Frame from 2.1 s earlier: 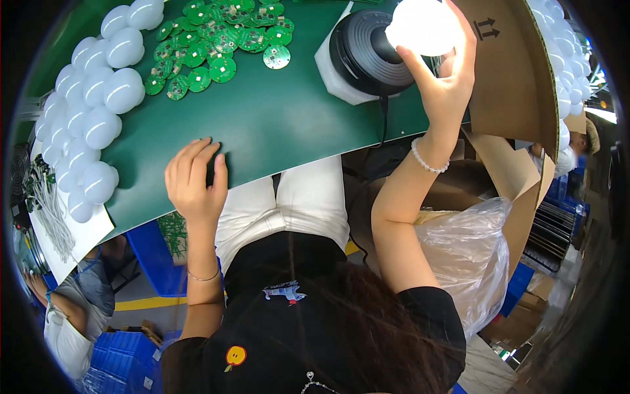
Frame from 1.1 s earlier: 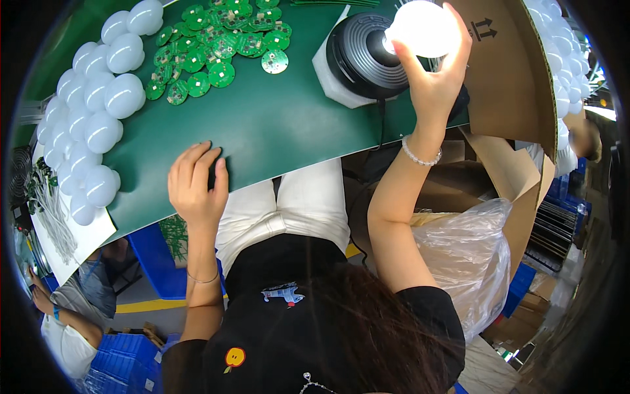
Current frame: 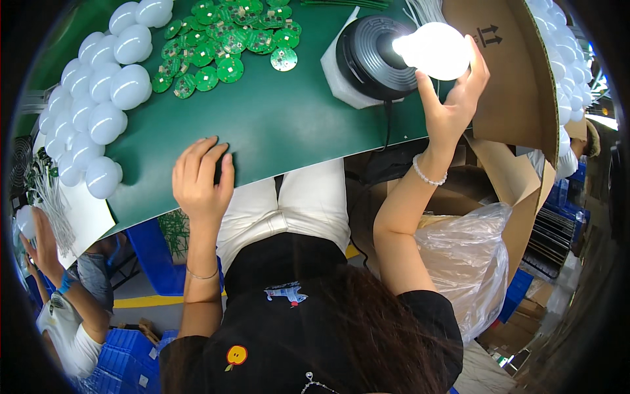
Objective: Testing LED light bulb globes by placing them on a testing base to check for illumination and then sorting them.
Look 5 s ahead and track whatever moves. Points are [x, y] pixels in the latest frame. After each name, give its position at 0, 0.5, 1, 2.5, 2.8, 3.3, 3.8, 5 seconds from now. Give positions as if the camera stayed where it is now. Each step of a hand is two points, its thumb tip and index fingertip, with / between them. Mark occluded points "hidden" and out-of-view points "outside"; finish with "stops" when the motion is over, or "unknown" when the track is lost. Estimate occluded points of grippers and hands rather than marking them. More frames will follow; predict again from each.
white bulb globe: [437, 51] [433, 33] [424, 48] [430, 36] [433, 60] [418, 34] [428, 35] [239, 147]
right hand: [415, 68]/[463, 38] [395, 43]/[445, 13] [392, 69]/[451, 35] [389, 47]/[448, 20] [401, 78]/[458, 49] [368, 48]/[450, 28] [373, 38]/[451, 32] [271, 167]/[259, 126]

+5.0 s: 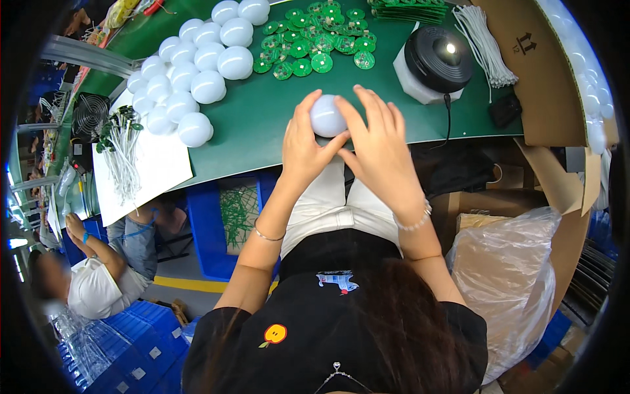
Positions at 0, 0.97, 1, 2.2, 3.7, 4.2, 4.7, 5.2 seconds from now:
white bulb globe: [329, 115] [338, 121] [335, 124] [136, 138] [140, 132] stops
left hand: [349, 135]/[316, 91] [351, 142]/[319, 100] [350, 144]/[318, 102] [141, 133]/[121, 138] [377, 129]/[359, 101] [369, 127]/[360, 101] [373, 127]/[365, 102] [373, 127]/[367, 104]
right hand: [351, 142]/[346, 101] [268, 350]/[257, 330] [268, 347]/[258, 325] [357, 140]/[360, 132] [497, 297]/[497, 297] stops

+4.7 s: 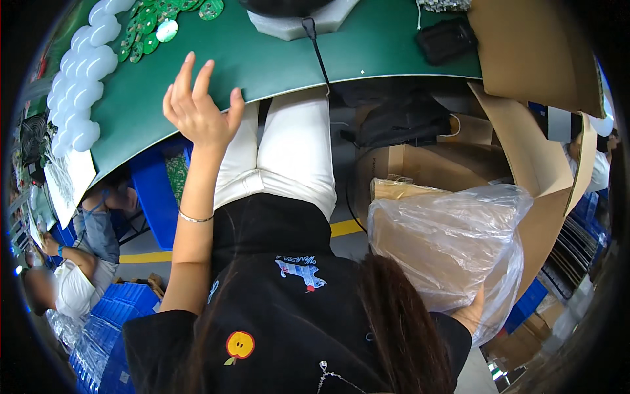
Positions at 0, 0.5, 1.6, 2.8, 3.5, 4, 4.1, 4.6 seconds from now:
white bulb globe: hidden hidden [521, 265] [264, 39] [263, 39] [261, 37] stops
left hand: [234, 84]/[209, 60] [235, 83]/[215, 61] [243, 241]/[237, 214] [125, 350]/[87, 320] [145, 349]/[138, 326] [114, 307]/[114, 297] [104, 304]/[97, 298] [90, 249]/[55, 268]
right hand: [458, 266]/[459, 264] [460, 266]/[462, 263] [516, 268]/[530, 262] [260, 86]/[287, 43] [261, 85]/[283, 46] [262, 84]/[283, 44] [262, 84]/[283, 45] [262, 82]/[288, 41]

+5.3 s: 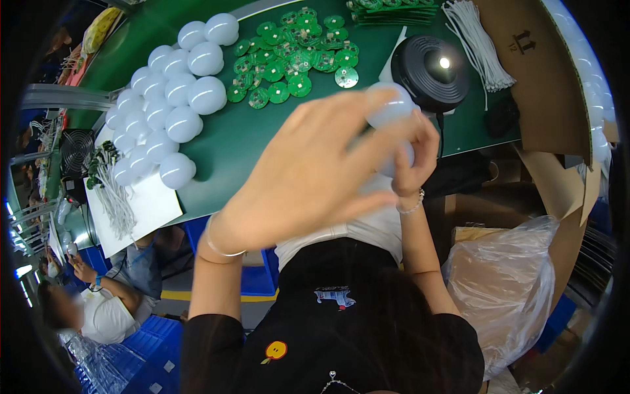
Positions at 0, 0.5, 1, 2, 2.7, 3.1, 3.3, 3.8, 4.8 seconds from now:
white bulb globe: [390, 104] [338, 156] [309, 202] [271, 151] [288, 153] stops
white bulb globe: [399, 158] [358, 215] [363, 195] [494, 89] [472, 58] [466, 44] [472, 53] [465, 45] [469, 56]
left hand: [382, 202]/[400, 132] [354, 197]/[328, 111] [296, 242]/[322, 157] [300, 160]/[250, 128] [308, 160]/[269, 141] stops
right hand: [395, 145]/[412, 112] [363, 214]/[356, 184] [390, 147]/[360, 126] [464, 95]/[515, 78] [453, 80]/[490, 46] [438, 53]/[480, 16] [446, 68]/[487, 33] [447, 62]/[482, 27] [452, 74]/[472, 44]

